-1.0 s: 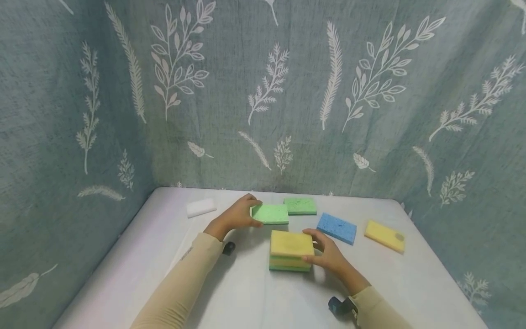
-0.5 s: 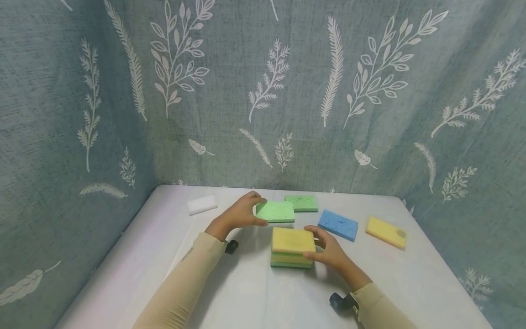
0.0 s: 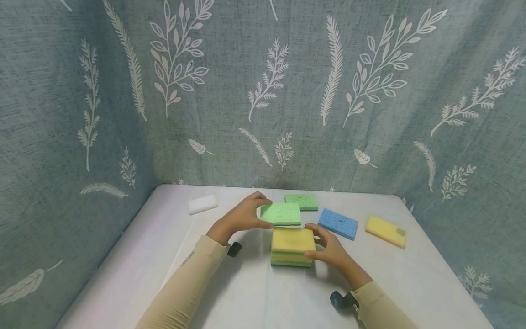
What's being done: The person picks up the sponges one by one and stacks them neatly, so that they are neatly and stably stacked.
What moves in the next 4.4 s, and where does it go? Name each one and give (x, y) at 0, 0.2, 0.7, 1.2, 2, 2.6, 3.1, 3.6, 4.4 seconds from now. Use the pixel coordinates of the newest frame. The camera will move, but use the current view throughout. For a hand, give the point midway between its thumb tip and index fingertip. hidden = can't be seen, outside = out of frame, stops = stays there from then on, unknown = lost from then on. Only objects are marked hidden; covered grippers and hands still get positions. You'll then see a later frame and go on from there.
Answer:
light green sponge: (280, 214) (283, 216) (287, 221) (292, 229) (294, 234) stops
left hand: (266, 214) (268, 216) (273, 221) (277, 228) (279, 233) (276, 234) (276, 233) (275, 232) (271, 230)
right hand: (298, 237) (299, 237) (299, 237) (301, 235) (301, 235) (301, 236) (301, 235) (303, 235) (316, 233)

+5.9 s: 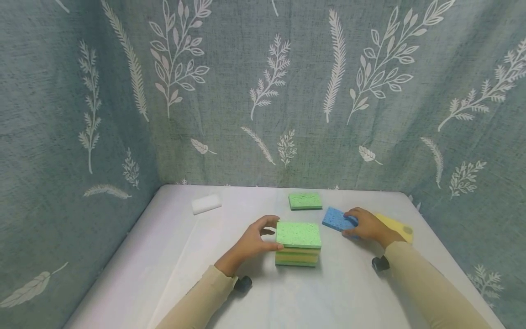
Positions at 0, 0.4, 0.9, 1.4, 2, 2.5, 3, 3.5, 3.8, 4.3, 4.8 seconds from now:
blue sponge: (339, 220) (339, 220) (339, 216) (337, 214) (334, 214) (325, 216) (313, 221) (303, 226) (301, 228) stops
right hand: (335, 223) (335, 223) (335, 218) (333, 217) (329, 216) (319, 218) (307, 223) (298, 227) (296, 229) stops

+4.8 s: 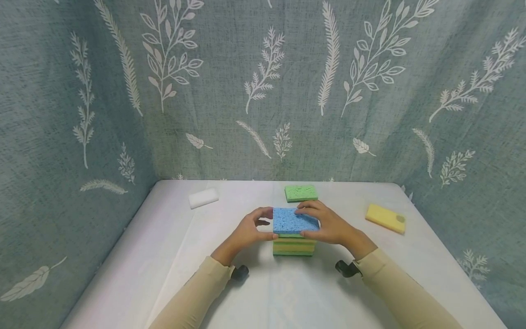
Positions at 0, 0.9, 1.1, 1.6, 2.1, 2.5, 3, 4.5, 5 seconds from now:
right hand: (290, 223) (299, 220) (306, 220) (322, 221) (342, 224) (358, 219) (373, 216) (377, 218) (371, 213)

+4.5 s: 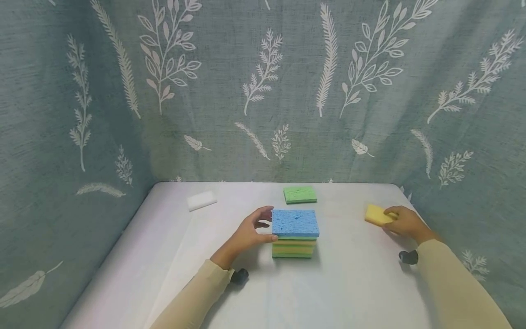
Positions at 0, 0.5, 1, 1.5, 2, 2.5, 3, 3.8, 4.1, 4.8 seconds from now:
yellow sponge with a dark spot: (381, 217) (377, 213) (368, 209) (361, 205) (354, 202) (345, 201) (336, 202) (319, 208) (315, 211) (303, 216)
right hand: (376, 219) (370, 214) (363, 210) (354, 207) (346, 204) (338, 203) (328, 204) (312, 210) (308, 213) (295, 218)

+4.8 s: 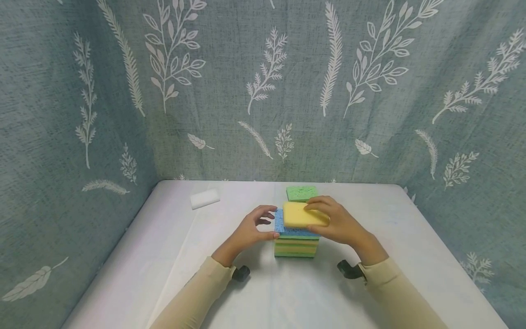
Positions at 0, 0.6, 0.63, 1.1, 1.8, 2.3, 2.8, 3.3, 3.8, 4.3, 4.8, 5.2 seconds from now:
yellow sponge with a dark spot: (306, 216) (298, 218) stops
right hand: (298, 218) (290, 220) (290, 220) (289, 221) (289, 222) (291, 221) (300, 214) (307, 205) (307, 200) (302, 200) (297, 198) (296, 200)

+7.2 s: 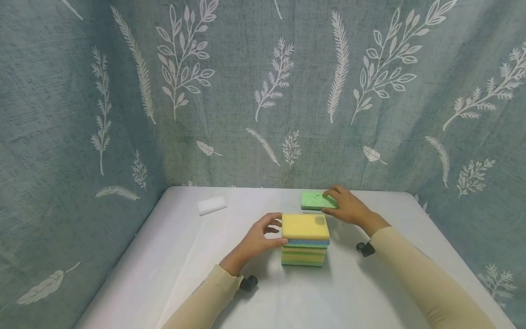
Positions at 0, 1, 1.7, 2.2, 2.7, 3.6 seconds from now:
green sponge with dark underside: (318, 200) (319, 200) (313, 210) (309, 216) (307, 218) (307, 220)
right hand: (314, 203) (315, 203) (309, 214) (304, 219) (303, 221) (304, 225)

